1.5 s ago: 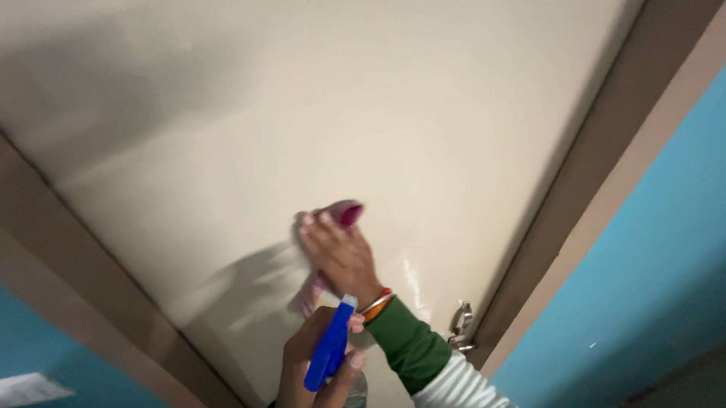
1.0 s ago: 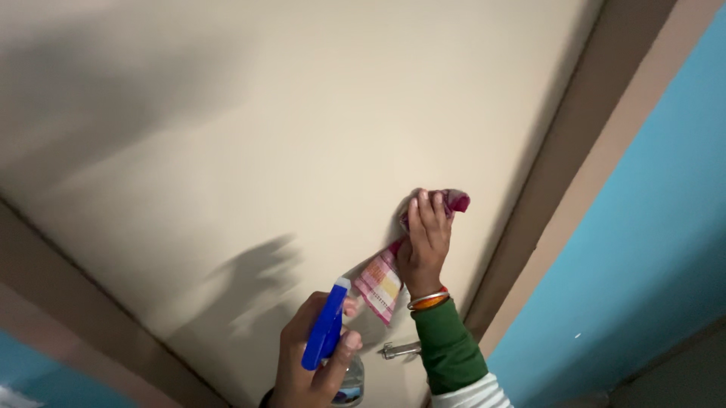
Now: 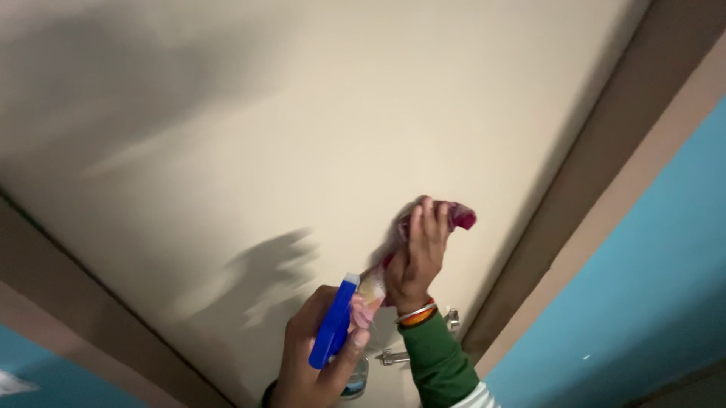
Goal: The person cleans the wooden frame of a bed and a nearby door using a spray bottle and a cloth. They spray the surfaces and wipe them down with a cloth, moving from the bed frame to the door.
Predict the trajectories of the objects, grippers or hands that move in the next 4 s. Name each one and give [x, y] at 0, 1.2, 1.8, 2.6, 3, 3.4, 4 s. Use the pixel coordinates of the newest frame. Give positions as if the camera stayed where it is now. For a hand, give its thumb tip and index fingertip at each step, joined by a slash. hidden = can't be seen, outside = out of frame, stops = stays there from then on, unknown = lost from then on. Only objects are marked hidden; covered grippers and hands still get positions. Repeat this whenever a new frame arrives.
spray bottle with blue trigger head: [338, 339] [304, 347] [288, 346] [319, 337] [332, 338] [334, 339] [343, 334]
pink checkered cloth: [411, 238] [294, 229] [374, 239] [439, 231] [380, 211] [324, 220] [384, 223]
left hand: [365, 326]/[359, 302] [331, 334]/[326, 306] [315, 334]/[311, 311] [342, 328]/[335, 307] [358, 329]/[351, 303] [359, 328]/[352, 300] [366, 323]/[360, 302]
right hand: [415, 238]/[416, 206] [264, 243]/[251, 234] [372, 229]/[360, 206] [459, 217]/[465, 179] [361, 219]/[355, 193] [308, 238]/[286, 218] [376, 215]/[375, 184]

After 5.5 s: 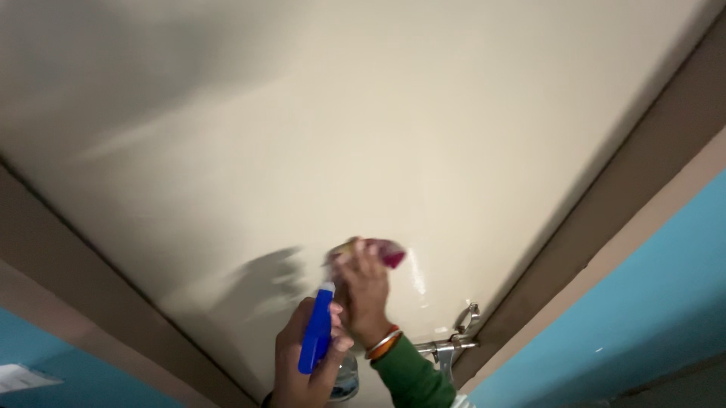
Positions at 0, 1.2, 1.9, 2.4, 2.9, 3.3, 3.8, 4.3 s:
spray bottle with blue trigger head: [322, 343] [323, 349] [316, 365] [292, 372] [297, 371] [305, 372] [308, 368] [301, 368]
pink checkered cloth: [363, 265] [446, 270] [383, 253] [291, 255] [285, 251] [339, 249] [390, 247] [421, 248]
left hand: [347, 332]/[336, 311] [346, 339]/[335, 317] [342, 355]/[330, 328] [312, 363]/[300, 322] [323, 362]/[312, 335] [331, 365]/[321, 335] [333, 359]/[321, 331] [326, 358]/[315, 332]
right hand: [336, 276]/[334, 253] [461, 256]/[464, 232] [377, 250]/[386, 227] [271, 278]/[249, 255] [271, 279]/[250, 266] [334, 233]/[313, 217] [398, 229]/[381, 209] [439, 229]/[426, 201]

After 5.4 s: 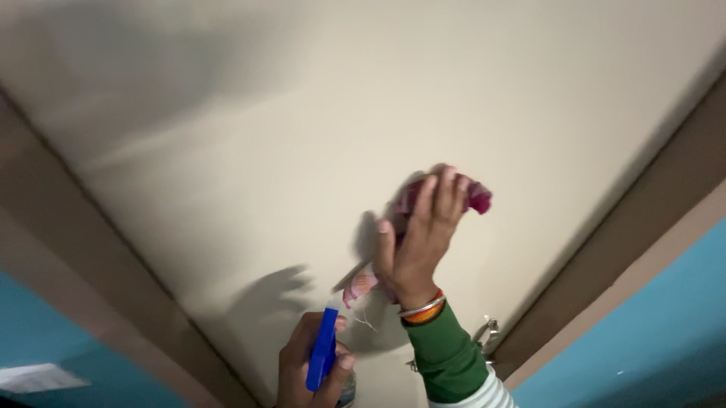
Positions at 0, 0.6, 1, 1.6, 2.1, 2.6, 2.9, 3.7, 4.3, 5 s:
spray bottle with blue trigger head: [326, 360] [331, 362] [335, 359] [336, 359] [340, 360] [346, 364] [348, 359] [333, 365] [322, 357] [327, 356]
pink checkered cloth: [411, 224] [378, 229] [387, 264] [462, 258] [431, 215] [378, 262] [416, 294] [381, 210] [402, 277] [398, 202]
left hand: [350, 353]/[338, 324] [357, 355]/[345, 325] [361, 353]/[349, 324] [360, 349]/[351, 329] [364, 352]/[353, 326] [371, 356]/[359, 329] [370, 351]/[360, 327] [359, 358]/[348, 345] [345, 347]/[335, 326] [350, 348]/[338, 328]
right hand: [383, 216]/[432, 178] [339, 245]/[345, 210] [371, 278]/[367, 247] [481, 239]/[488, 206] [427, 203]/[436, 165] [358, 284]/[347, 255] [408, 288]/[420, 266] [365, 225]/[347, 195] [391, 271]/[400, 246] [377, 196]/[393, 157]

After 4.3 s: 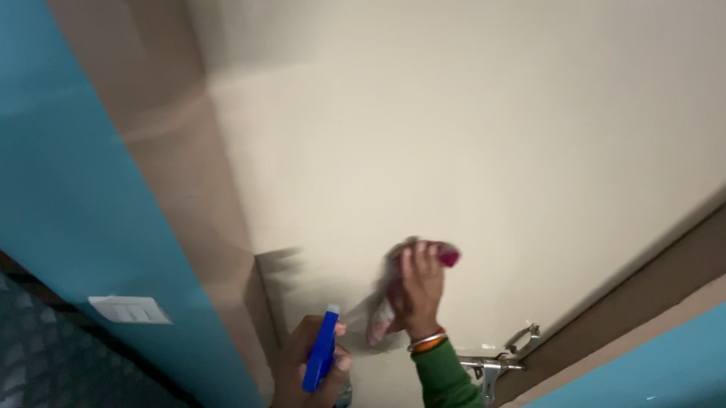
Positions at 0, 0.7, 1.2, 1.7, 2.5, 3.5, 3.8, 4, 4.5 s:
spray bottle with blue trigger head: [323, 362] [328, 359] [330, 361] [330, 361] [338, 365] [341, 380] [344, 380] [355, 386] [362, 385]
pink checkered cloth: [406, 280] [412, 211] [392, 274] [451, 225] [401, 276] [355, 277] [415, 275] [457, 247] [389, 263]
left hand: [347, 353]/[337, 330] [352, 353]/[340, 331] [355, 355]/[342, 332] [353, 354]/[342, 332] [363, 356]/[352, 338] [364, 371]/[352, 344] [370, 373]/[354, 346] [381, 381]/[367, 350] [390, 382]/[375, 349]
right hand: [395, 273]/[407, 249] [390, 202]/[411, 164] [378, 285]/[368, 259] [451, 216]/[468, 174] [390, 278]/[383, 257] [338, 301]/[323, 279] [410, 261]/[415, 238] [462, 234]/[473, 198] [368, 284]/[355, 255]

